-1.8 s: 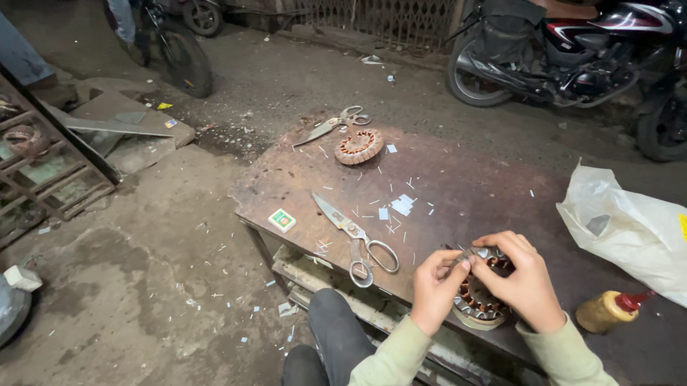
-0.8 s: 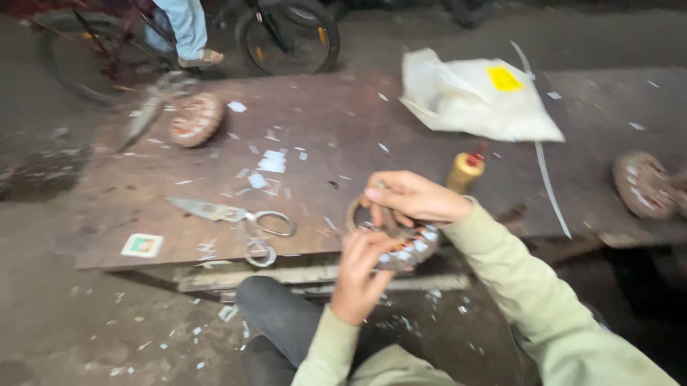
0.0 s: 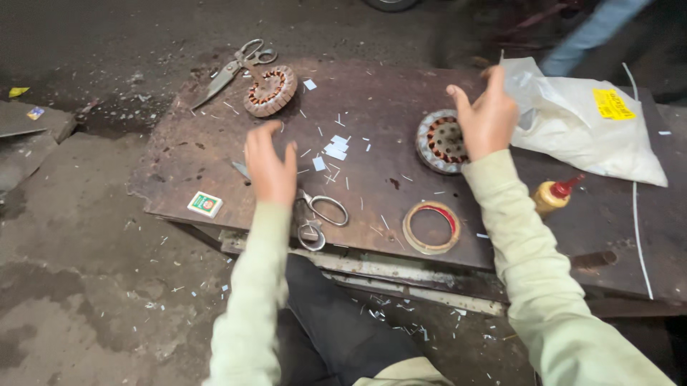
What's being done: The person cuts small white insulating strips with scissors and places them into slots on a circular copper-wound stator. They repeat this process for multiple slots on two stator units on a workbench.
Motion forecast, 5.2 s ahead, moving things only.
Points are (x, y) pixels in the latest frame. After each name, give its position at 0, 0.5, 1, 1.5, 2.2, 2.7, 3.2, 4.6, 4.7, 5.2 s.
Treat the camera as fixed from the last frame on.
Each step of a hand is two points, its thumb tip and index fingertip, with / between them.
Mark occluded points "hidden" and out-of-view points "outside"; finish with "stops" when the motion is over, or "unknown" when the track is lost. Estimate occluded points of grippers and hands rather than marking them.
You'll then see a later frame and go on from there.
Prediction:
copper-wound stator with mostly empty slots: outside outside outside outside (466, 238) (447, 205) stops
large shiny steel scissors: (295, 198) (295, 198) (295, 198) (295, 198) (295, 198) (295, 198) (295, 198) (395, 280) (376, 277) (365, 278)
small white insulating strip: hidden hidden hidden hidden hidden hidden (336, 141) (338, 257) stops
left hand: (291, 147)/(277, 126) (408, 172)/(407, 148) (451, 293)/(459, 268) (490, 334)/(492, 309) (445, 221)/(441, 204) (418, 189)/(416, 178) (338, 145)/(331, 138) (339, 265)/(334, 248) (345, 263)/(342, 247) (346, 257)/(343, 247)
right hand: (453, 92)/(480, 83) (592, 219)/(596, 222) outside outside (489, 187)/(453, 206) (471, 169)/(458, 183) (377, 244)/(376, 237) (393, 351)/(394, 336) (369, 329)/(377, 322) (357, 313)/(376, 316)

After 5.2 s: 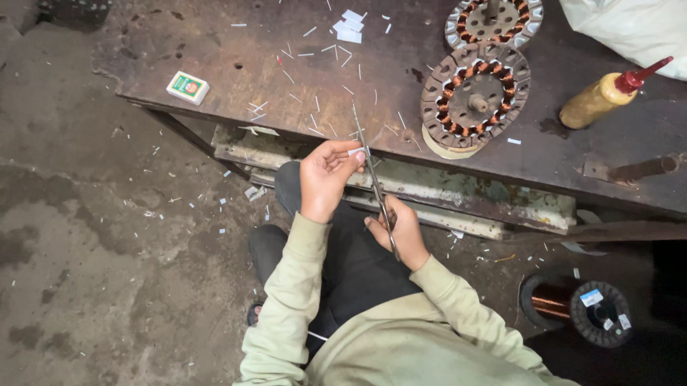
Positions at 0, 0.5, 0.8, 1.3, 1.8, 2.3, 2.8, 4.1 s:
copper-wound stator with mostly empty slots: (476, 96) (476, 96) (476, 96) (476, 96) (468, 102) (469, 99) (474, 106) (476, 122)
large shiny steel scissors: (376, 187) (316, 104) (313, 89) stops
small white insulating strip: (355, 152) (299, 145) (334, 141) (413, 148) (472, 52) (475, 75) (478, 97) (474, 105)
left hand: (361, 154)/(359, 144) (298, 154)/(293, 142) (331, 150)/(329, 136) (408, 147)/(394, 143) (448, 77)/(443, 52) (458, 102)/(462, 68) (477, 109)/(463, 78) (472, 124)/(457, 98)
right hand: (365, 217)/(385, 221) (332, 151)/(350, 128) (348, 150)/(347, 139) (420, 146)/(416, 133) (469, 57)/(481, 51) (474, 76)/(482, 66) (489, 105)/(497, 64) (480, 118)/(495, 96)

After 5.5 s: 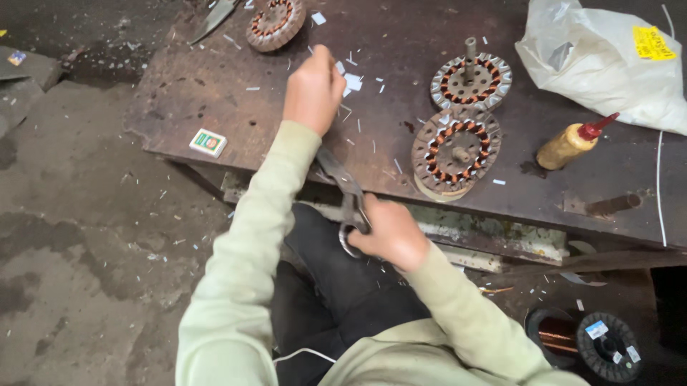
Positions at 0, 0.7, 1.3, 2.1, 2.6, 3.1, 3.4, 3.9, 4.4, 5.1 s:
large shiny steel scissors: (346, 182) (348, 234) (348, 234) (349, 218) (312, 133) (324, 129) stops
small white insulating strip: (339, 69) (321, 194) (321, 198) (312, 198) (308, 178) (386, 203) (407, 201) (420, 189) (457, 161) (489, 114)
left hand: (335, 68)/(329, 64) (322, 198)/(319, 190) (323, 202)/(320, 191) (310, 201)/(308, 192) (304, 187)/(303, 177) (377, 210)/(376, 201) (397, 203)/(397, 195) (412, 193)/(409, 189) (447, 160)/(442, 156) (470, 105)/(482, 105)
right hand: (351, 234)/(366, 211) (337, 269)/(358, 264) (332, 263)/(357, 258) (334, 260)/(347, 253) (330, 184)/(334, 171) (395, 209)/(391, 199) (413, 199)/(406, 194) (423, 186)/(422, 183) (460, 174)/(472, 151) (491, 116)/(499, 116)

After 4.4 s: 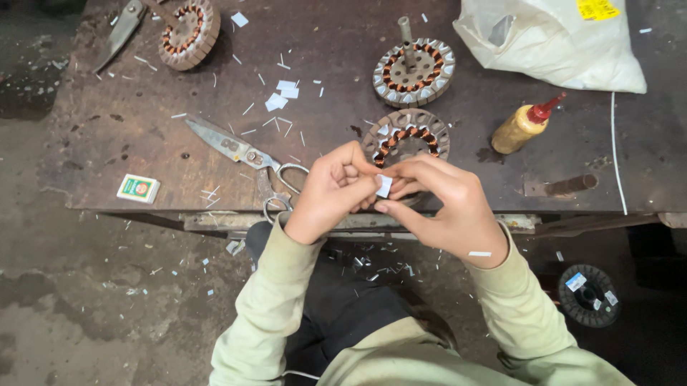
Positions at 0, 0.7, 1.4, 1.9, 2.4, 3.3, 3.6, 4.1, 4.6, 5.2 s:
copper-wound stator with mostly empty slots: (408, 148) (404, 161) (422, 165) (425, 166) (426, 167) (423, 171) (420, 174) (425, 193) (413, 153) (403, 151)
small white insulating strip: (383, 130) hidden hidden hidden hidden hidden hidden hidden (395, 138) (383, 123)
small white insulating strip: (383, 186) (406, 129) (418, 167) (436, 161) (434, 168) (438, 171) (440, 175) (442, 179) (419, 129) (402, 113)
left hand: (376, 182)/(370, 179) (385, 119)/(401, 114) (409, 158)/(418, 144) (412, 156)/(422, 139) (422, 166)/(430, 149) (438, 181)/(432, 156) (436, 186)/(428, 162) (440, 200)/(430, 177) (412, 137)/(402, 116) (301, 91)/(294, 78)
right hand: (385, 204)/(391, 179) (408, 132)/(416, 129) (435, 166)/(460, 123) (437, 170)/(452, 162) (444, 161)/(469, 150) (442, 170)/(442, 150) (444, 174)/(447, 158) (446, 189)/(457, 174) (442, 161)/(461, 136) (387, 265)/(383, 261)

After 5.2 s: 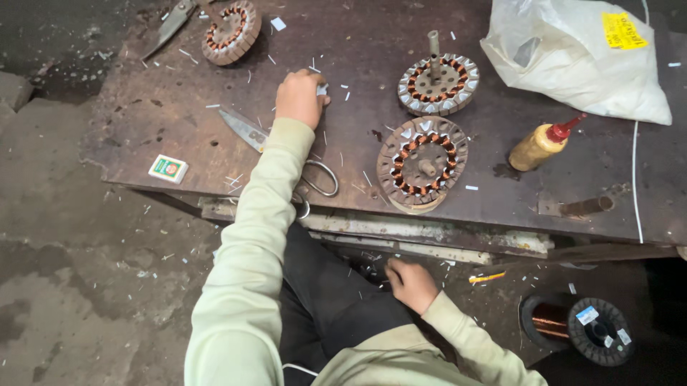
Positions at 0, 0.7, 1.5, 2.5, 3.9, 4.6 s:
large shiny steel scissors: (274, 151) (277, 161) (325, 250) (321, 248) (265, 150) (265, 150)
small white insulating strip: (321, 90) (299, 138) (267, 206) (277, 211) (312, 221) (368, 232)
left hand: (324, 99)/(319, 86) (312, 86)/(314, 82) (273, 215)/(258, 196) (281, 217)/(276, 205) (309, 224)/(305, 218) (365, 218)/(354, 218)
right hand: (389, 275)/(385, 271) (302, 224)/(310, 194) (325, 290)/(327, 288) (325, 288)/(333, 285) (320, 225)/(311, 215) (370, 245)/(372, 231)

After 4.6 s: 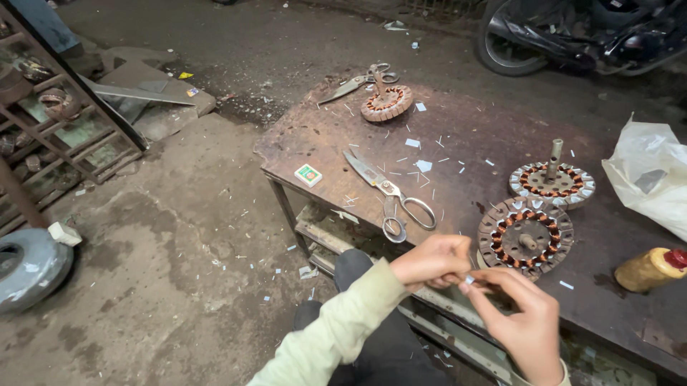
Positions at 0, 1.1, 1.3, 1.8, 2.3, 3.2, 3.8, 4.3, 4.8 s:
copper-wound stator with mostly empty slots: (525, 237) (559, 257) (563, 264) (560, 264) (560, 262) (552, 276) (546, 296) (555, 246) (531, 239)
small white insulating strip: (537, 204) (565, 251) (567, 254) (574, 262) (576, 260) hidden hidden (549, 217) hidden
small white insulating strip: (469, 280) (588, 256) (593, 266) (595, 265) (596, 265) (597, 278) (596, 280) (578, 215) hidden
left hand: (468, 269)/(458, 265) (578, 264)/(588, 237) (586, 271)/(598, 246) (583, 272)/(593, 247) (584, 268)/(593, 245) (595, 279)/(597, 255) (579, 296)/(591, 272) (571, 228)/(562, 202) (467, 183)/(466, 177)
right hand: (471, 289)/(477, 278) (588, 263)/(597, 262) (594, 269)/(602, 267) (599, 271)/(614, 273) (589, 276)/(595, 276) (592, 283)/(597, 269) (598, 294)/(605, 289) (591, 225)/(596, 214) (524, 214)/(529, 195)

